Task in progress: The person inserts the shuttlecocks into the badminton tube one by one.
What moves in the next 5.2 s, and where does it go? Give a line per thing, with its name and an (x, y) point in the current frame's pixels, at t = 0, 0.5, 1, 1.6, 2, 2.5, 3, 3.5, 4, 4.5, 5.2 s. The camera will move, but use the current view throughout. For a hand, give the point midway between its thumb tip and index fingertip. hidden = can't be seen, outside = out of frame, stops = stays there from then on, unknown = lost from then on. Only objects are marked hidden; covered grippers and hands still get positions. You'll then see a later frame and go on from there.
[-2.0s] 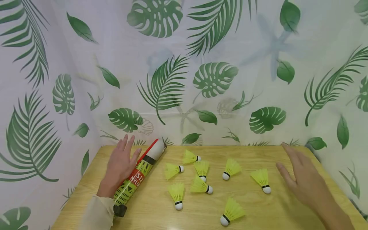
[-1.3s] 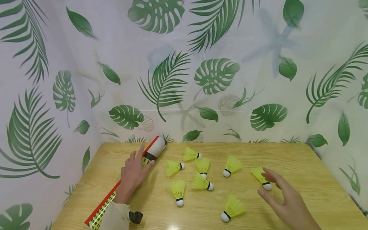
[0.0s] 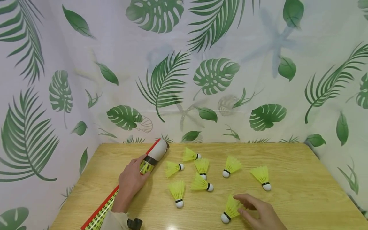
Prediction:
red shuttlecock tube: (124, 187) (129, 181) (139, 168) (158, 155) (165, 154) (170, 154) (169, 156) stops
yellow shuttlecock: (231, 209) (235, 206) (246, 191) (257, 165) (260, 141) (244, 125) (224, 131) (219, 133) (217, 133) (215, 132) hidden
left hand: (156, 159) (158, 155) (162, 150) (173, 144) (180, 146) (184, 147) (183, 149) (183, 151) stops
right hand: (235, 195) (240, 193) (252, 182) (268, 160) (275, 143) (259, 127) (239, 131) (232, 136) (226, 141) (222, 143) (221, 145)

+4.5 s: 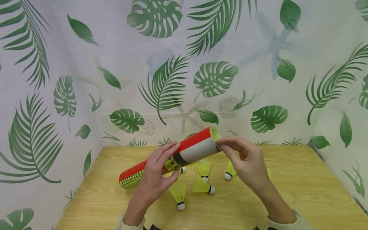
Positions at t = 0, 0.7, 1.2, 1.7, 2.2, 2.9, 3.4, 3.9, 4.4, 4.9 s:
yellow shuttlecock: (264, 179) (264, 179) (264, 179) (264, 179) (264, 179) (264, 179) (265, 183) (268, 177) (266, 167) (264, 163)
left hand: (186, 154) (184, 155) (184, 156) (181, 155) (177, 154) stops
right hand: (222, 144) (220, 147) (222, 151) (238, 145) (250, 151) (259, 167) (265, 173) (270, 169) (273, 162) (273, 159)

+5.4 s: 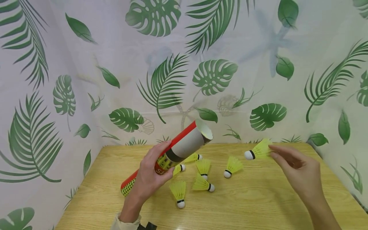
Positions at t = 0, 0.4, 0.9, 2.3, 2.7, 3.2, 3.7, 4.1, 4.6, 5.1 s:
yellow shuttlecock: (258, 151) (254, 140) (242, 128) (210, 134) (209, 134) (209, 135) (204, 134) (203, 134) (200, 132) (199, 131)
right hand: (270, 148) (268, 141) (257, 131) (219, 142) (218, 143) (222, 139) (236, 146) (238, 153) (237, 159) (237, 160)

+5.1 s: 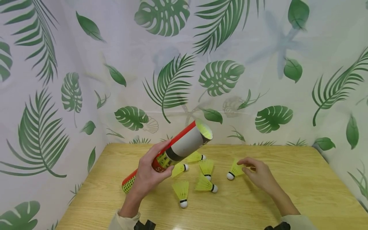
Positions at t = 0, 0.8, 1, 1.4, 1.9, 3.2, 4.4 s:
yellow shuttlecock: (236, 169) (237, 174) (238, 175) (240, 170) (241, 157) (240, 122) (213, 127)
right hand: (241, 162) (241, 166) (242, 166) (245, 162) (249, 153) (252, 127) (217, 136)

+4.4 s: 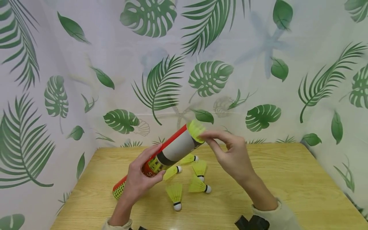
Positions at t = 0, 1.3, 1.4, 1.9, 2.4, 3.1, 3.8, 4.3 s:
red shuttlecock tube: (159, 161) (151, 157) (149, 156) (134, 153) (130, 154) (131, 154) (141, 159) (150, 162)
yellow shuttlecock: (196, 131) (186, 129) (183, 127) (163, 121) (159, 122) (160, 121) (175, 127) (188, 134)
yellow shuttlecock: (200, 169) (200, 169) (200, 169) (200, 169) (200, 169) (220, 168) (217, 174) (217, 174)
yellow shuttlecock: (199, 186) (199, 186) (199, 186) (199, 186) (197, 186) (208, 192) (222, 171) (230, 151)
left hand: (170, 154) (162, 152) (160, 152) (147, 149) (143, 149) (144, 150) (155, 152) (164, 155)
right hand: (207, 137) (216, 145) (213, 151) (207, 171) (202, 179) (208, 181) (228, 163) (242, 150)

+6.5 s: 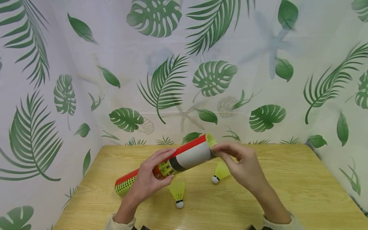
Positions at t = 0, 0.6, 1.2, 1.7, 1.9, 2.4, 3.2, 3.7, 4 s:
red shuttlecock tube: (167, 166) (165, 164) (142, 156) (145, 154) (145, 154) (146, 154) (154, 158) (161, 160) (166, 161)
yellow shuttlecock: (211, 141) (207, 142) (179, 124) (181, 125) (183, 124) (185, 126) (194, 133) (203, 136) (209, 139)
yellow shuttlecock: (178, 194) (178, 194) (178, 194) (178, 194) (178, 194) (180, 195) (206, 167) (228, 154) (241, 144)
left hand: (182, 159) (178, 158) (158, 148) (161, 145) (162, 144) (164, 145) (170, 151) (176, 153) (179, 155)
right hand: (218, 149) (219, 143) (205, 163) (189, 181) (186, 184) (189, 184) (218, 161) (240, 152) (255, 145)

